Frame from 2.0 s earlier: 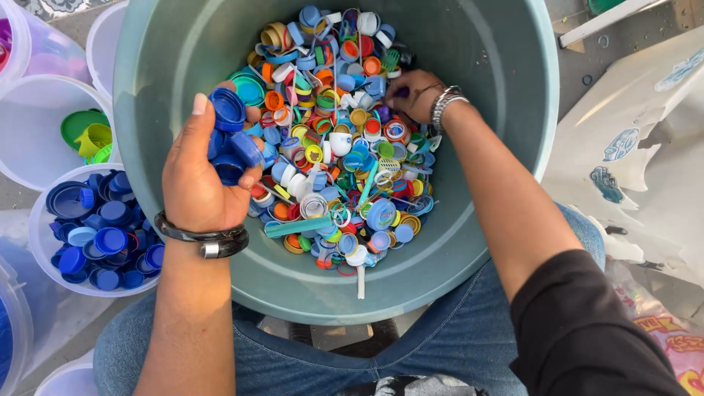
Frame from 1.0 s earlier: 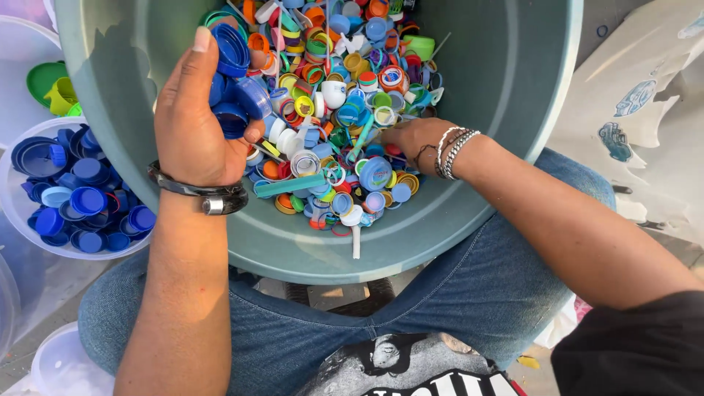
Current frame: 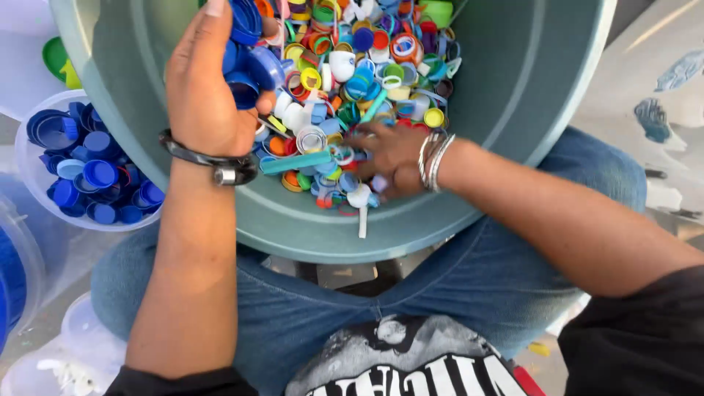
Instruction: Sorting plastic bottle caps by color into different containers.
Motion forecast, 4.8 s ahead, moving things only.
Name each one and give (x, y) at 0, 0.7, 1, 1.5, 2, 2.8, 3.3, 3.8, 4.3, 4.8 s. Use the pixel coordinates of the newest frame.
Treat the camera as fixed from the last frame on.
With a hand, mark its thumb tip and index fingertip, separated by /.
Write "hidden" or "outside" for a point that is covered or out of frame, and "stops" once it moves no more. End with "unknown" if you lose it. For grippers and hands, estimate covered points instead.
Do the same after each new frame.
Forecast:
handful of dark blue bottle caps: (249, 57) (216, 72) (208, 71) (214, 73) (210, 71) (234, 89) (215, 91) (217, 94) (218, 94) (259, 72)
left hand: (212, 14)/(246, 24) (171, 24)/(212, 33) (157, 24)/(201, 31) (162, 23)/(195, 31) (165, 22)/(206, 28) (191, 49)/(229, 44) (179, 45)/(211, 51) (181, 46)/(203, 43) (179, 47)/(202, 43) (170, 56)/(200, 57)
right hand: (385, 183)/(347, 164) (406, 151)/(386, 148) (415, 114)/(396, 102) (394, 158)/(400, 141) (404, 160)/(394, 134) (385, 128)/(367, 97) (385, 153)/(364, 143) (347, 172)/(326, 143) (366, 156)/(345, 115) (381, 151)/(365, 138)

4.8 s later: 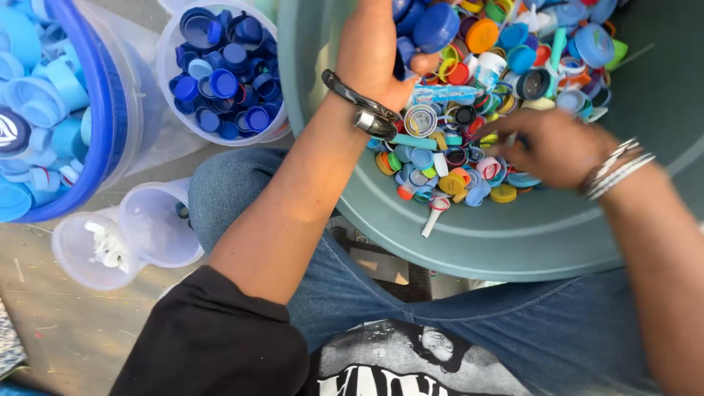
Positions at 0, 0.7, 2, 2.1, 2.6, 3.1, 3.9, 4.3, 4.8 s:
handful of dark blue bottle caps: (422, 31) (385, 39) (424, 109) (371, 100) hidden hidden hidden hidden hidden
light blue bottle cap: (199, 68) (199, 68) (199, 68) (199, 68) (199, 68) (199, 68) (105, 88) hidden hidden
left hand: outside outside/(390, 4) (405, 52)/(441, 51) (338, 48)/(374, 41) (207, 115)/(202, 90) (247, 129)/(234, 100) (105, 98)/(87, 91) outside (238, 100)/(202, 48)
right hand: (480, 153)/(469, 135) (503, 66)/(499, 49) (458, 132)/(481, 52) (478, 135)/(504, 44) (460, 139)/(472, 76) (456, 154)/(461, 98) (453, 160)/(452, 101) (451, 163)/(448, 100) (459, 163)/(459, 96)

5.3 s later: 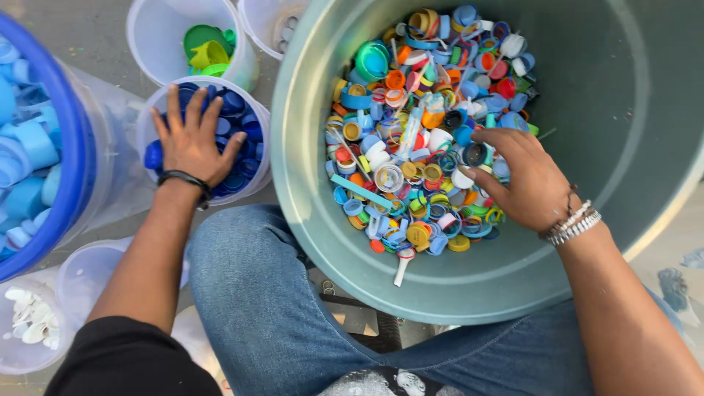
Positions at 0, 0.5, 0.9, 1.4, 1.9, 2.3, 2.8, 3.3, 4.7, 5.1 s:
dark blue bottle cap: hidden hidden hidden (435, 140) (140, 133) hidden hidden hidden hidden hidden
left hand: (241, 137)/(217, 100) (185, 114)/(174, 65) (418, 189)/(426, 158) (433, 163)/(441, 115) (144, 137)/(137, 134) (163, 134)/(167, 101) (386, 126)/(353, 88) (376, 121)/(325, 118) (392, 163)/(416, 153) (398, 155)/(400, 141)
right hand: (468, 178)/(476, 135) (407, 208)/(394, 182) (452, 132)/(452, 110) (437, 146)/(438, 143) (474, 150)/(488, 122) (472, 146)/(497, 118) (447, 162)/(447, 139) (464, 137)/(489, 143) (497, 162)/(488, 151) (459, 186)/(472, 167)

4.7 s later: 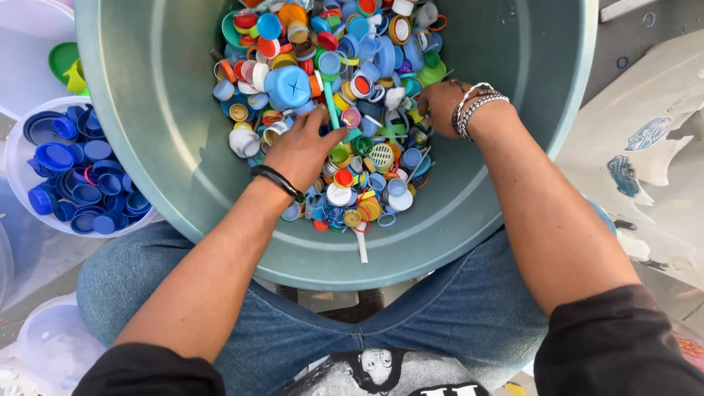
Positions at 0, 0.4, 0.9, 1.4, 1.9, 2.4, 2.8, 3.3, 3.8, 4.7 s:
pale blue bottle cap: hidden (330, 133) (329, 119) (343, 105) (345, 105) (358, 90) hidden hidden hidden hidden
small yellow bottle cap: hidden hidden (431, 127) (407, 102) (366, 104) (389, 81) (390, 73) (360, 66) hidden hidden
dark blue bottle cap: hidden hidden (435, 118) (418, 98) (376, 104) (398, 83) (401, 74) (369, 56) (398, 37) hidden
small bunch of dark blue bottle caps: hidden hidden hidden hidden hidden (337, 139) (310, 110) (322, 103) (259, 88) hidden
left hand: (321, 152)/(343, 135) (328, 141)/(326, 126) (332, 117)/(328, 124) (335, 93)/(360, 97) (346, 106)/(358, 112) (346, 93)/(362, 108) (317, 74)/(329, 78) (371, 90)/(355, 60) (293, 72)/(290, 61) (302, 99)/(311, 82)
right hand: (432, 119)/(423, 110) (408, 151)/(418, 128) (435, 142)/(423, 124) (409, 130)/(419, 92) (358, 127)/(350, 90) (366, 107)/(378, 99) (369, 93)/(382, 53) (364, 75)/(363, 53) (390, 55)/(399, 48) (330, 228)/(308, 200)

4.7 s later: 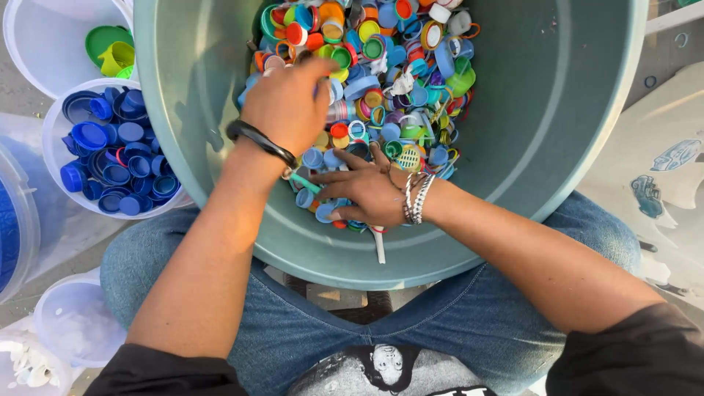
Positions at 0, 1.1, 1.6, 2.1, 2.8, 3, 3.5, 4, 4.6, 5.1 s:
small bunch of dark blue bottle caps: hidden hidden (335, 108) (351, 117) (270, 48) (273, 37) (299, 52) (306, 74) outside (54, 140)
navy bottle cap: hidden hidden (400, 134) (389, 84) hidden hidden hidden hidden hidden hidden
left hand: (326, 82)/(337, 65) (298, 126)/(299, 119) (348, 108)/(344, 106) (371, 92)/(371, 113) (274, 6)/(290, 32) (286, 10)/(299, 37) (333, 55)/(322, 62) (301, 18)/(320, 47) outside (64, 139)/(40, 127)
right hand: (340, 216)/(320, 187) (463, 99)/(448, 64) (400, 152)/(391, 123) (394, 115)/(373, 71) (381, 143)/(389, 77) (361, 197)/(359, 135) (420, 128)/(423, 110) (359, 105)/(366, 79) (361, 121)/(365, 103) (100, 193)/(63, 181)

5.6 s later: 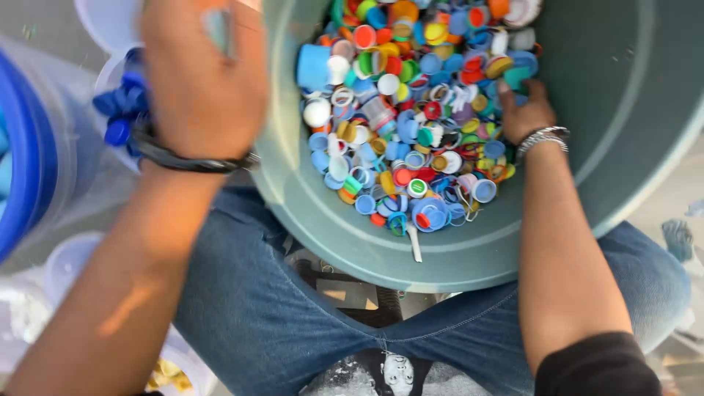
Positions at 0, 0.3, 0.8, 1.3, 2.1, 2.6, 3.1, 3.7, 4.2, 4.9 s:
royal blue bottle cap: hidden hidden hidden hidden hidden hidden (450, 82) (473, 114) (445, 109) (408, 102)
right hand: (501, 89)/(528, 86) (475, 88)/(493, 99) (474, 79)/(459, 90) (440, 90)/(437, 74) (473, 106)/(470, 80) (430, 171)/(423, 155) (449, 85)/(460, 70) (463, 127)/(465, 106) (435, 150)/(425, 124) (419, 122)/(421, 106)

